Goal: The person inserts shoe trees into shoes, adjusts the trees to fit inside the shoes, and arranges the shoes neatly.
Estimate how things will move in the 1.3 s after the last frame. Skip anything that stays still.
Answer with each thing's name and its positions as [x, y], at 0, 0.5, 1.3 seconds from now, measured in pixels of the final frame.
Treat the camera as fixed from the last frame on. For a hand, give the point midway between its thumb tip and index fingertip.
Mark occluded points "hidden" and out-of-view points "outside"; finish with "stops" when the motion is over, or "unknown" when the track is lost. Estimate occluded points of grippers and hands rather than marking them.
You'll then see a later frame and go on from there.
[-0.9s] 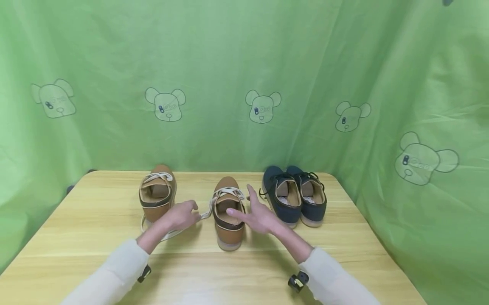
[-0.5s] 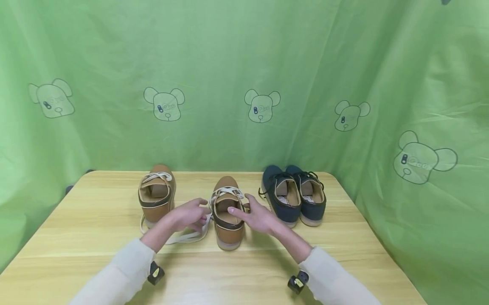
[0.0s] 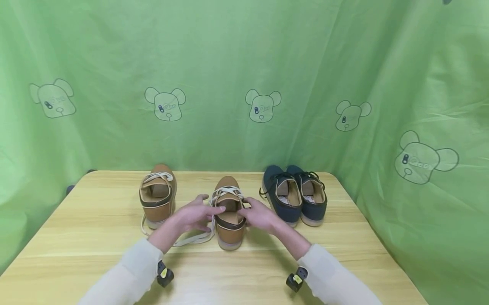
left hand: [228, 201] [237, 209] [233, 211]

